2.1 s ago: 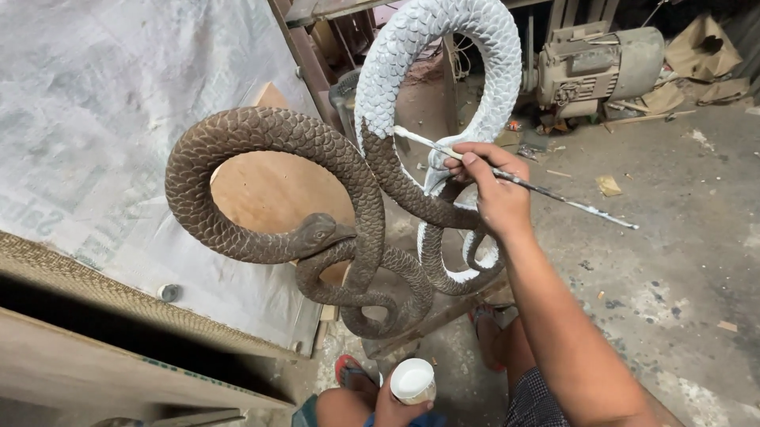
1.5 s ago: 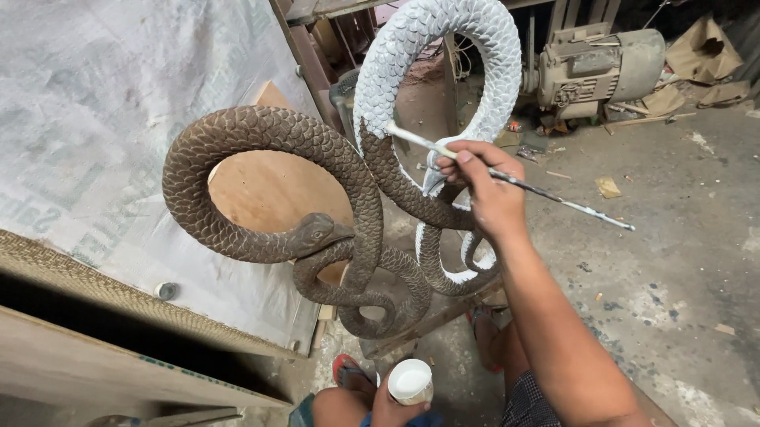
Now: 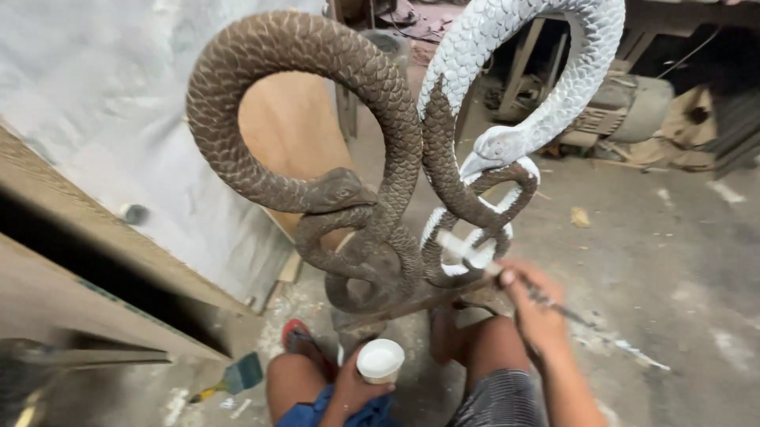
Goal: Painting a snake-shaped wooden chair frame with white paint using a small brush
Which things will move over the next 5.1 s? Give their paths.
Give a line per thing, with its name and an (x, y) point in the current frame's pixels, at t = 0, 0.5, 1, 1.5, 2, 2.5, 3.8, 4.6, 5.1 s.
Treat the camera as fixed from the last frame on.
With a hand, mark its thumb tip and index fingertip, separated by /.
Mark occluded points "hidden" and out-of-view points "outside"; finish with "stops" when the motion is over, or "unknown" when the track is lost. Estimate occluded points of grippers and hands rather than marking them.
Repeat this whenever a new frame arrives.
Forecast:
long thin paintbrush: (544, 299) (494, 359) (486, 365) (434, 362) (481, 351) (562, 248) (575, 199) (567, 219) (554, 222)
right hand: (505, 274)/(498, 266) (456, 350)/(450, 348) (453, 359)/(442, 354) (400, 360)/(397, 363) (445, 351)/(437, 351) (537, 231)/(522, 232) (534, 163)/(519, 161) (521, 178)/(510, 172) (510, 186)/(501, 179)

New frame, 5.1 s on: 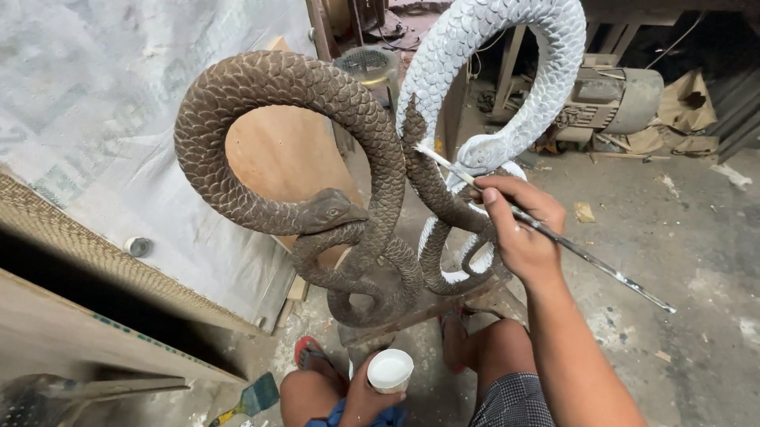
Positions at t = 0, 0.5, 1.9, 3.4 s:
long thin paintbrush: (534, 222) (541, 217) (479, 338) (522, 320)
right hand: (489, 190)/(480, 184) (497, 185)/(488, 178) (437, 340)/(433, 339) (489, 312)/(482, 313)

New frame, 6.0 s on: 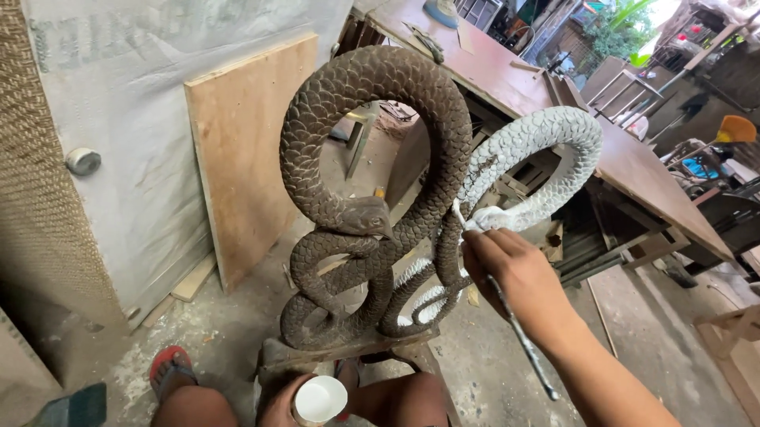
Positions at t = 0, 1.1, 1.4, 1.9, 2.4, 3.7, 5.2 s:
long thin paintbrush: (499, 294) (514, 285) (502, 310) (513, 272) (474, 302) (521, 301) (434, 385)
left hand: (328, 425)/(313, 376) outside/(311, 373) (321, 426)/(311, 374) outside/(309, 374) (321, 426)/(310, 374) outside/(310, 375) outside/(310, 379)
right hand: (469, 247)/(465, 243) (481, 238)/(478, 223) (474, 266)/(470, 238) (476, 224)/(474, 212) (459, 249)/(460, 228) (489, 250)/(488, 227) (378, 379)/(373, 386)

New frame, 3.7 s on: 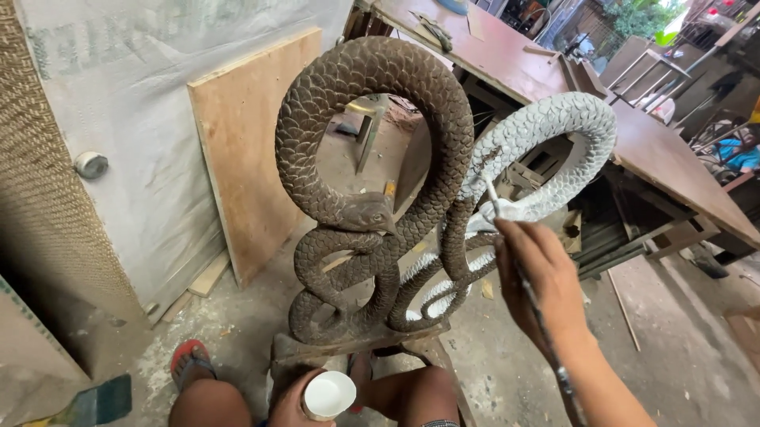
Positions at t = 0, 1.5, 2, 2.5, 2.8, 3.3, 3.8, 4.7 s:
long thin paintbrush: (531, 297) (445, 379) (383, 397) (423, 381) (444, 378) (444, 394) (497, 353) (619, 220)
right hand: (497, 244)/(496, 221) (388, 374)/(384, 380) (344, 390)/(345, 396) (377, 389)/(375, 385) (401, 382)/(401, 381) (403, 402)/(394, 397) (456, 352)/(453, 350) (544, 179)/(543, 177)

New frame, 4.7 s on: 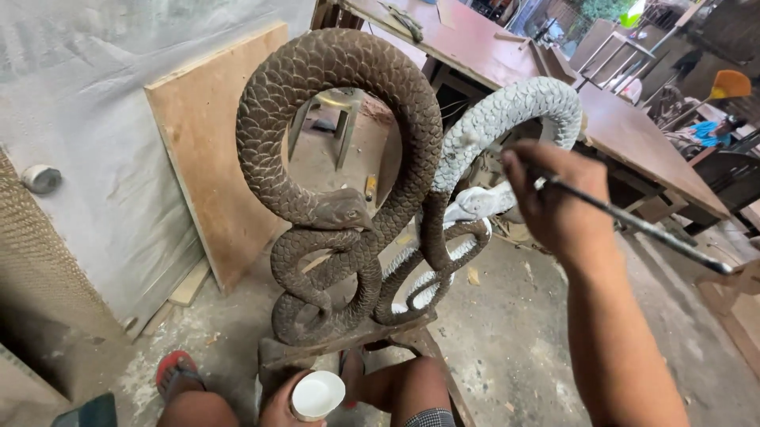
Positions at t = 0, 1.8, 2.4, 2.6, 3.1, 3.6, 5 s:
long thin paintbrush: (576, 193) (510, 188) (548, 185) (548, 186) (550, 187) (499, 303) (432, 307)
right hand: (504, 158)/(503, 156) (452, 168)/(470, 181) (477, 156)/(484, 163) (478, 150)/(481, 158) (492, 160)/(490, 165) (458, 262)/(456, 252) (424, 269)/(425, 247)

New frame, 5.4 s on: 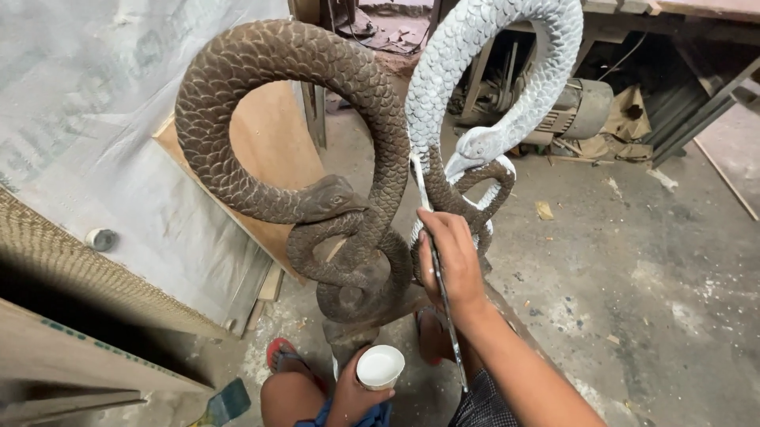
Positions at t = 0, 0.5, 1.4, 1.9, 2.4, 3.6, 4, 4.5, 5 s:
long thin paintbrush: (437, 270) (458, 264) (449, 277) (452, 277) (476, 327) (463, 317) (478, 315) (476, 331) (468, 343)
small cup of white paint: (380, 368) (379, 369) (379, 372) (379, 372) (382, 368) (376, 368) (374, 369) (345, 363) (339, 363)
left hand: (394, 389)/(373, 348) (394, 388)/(372, 347) (394, 393)/(374, 349) (394, 392)/(374, 349) (393, 394)/(369, 348) (388, 389)/(367, 347) (386, 389)/(362, 347) (358, 377)/(328, 347) (360, 376)/(325, 349)
right hand: (424, 237)/(421, 213) (439, 229)/(433, 205) (430, 235)/(427, 214) (432, 239)/(428, 217) (419, 328)/(417, 329) (431, 336)/(425, 339) (449, 323)/(444, 323) (465, 326)/(461, 326) (458, 340)/(454, 339)

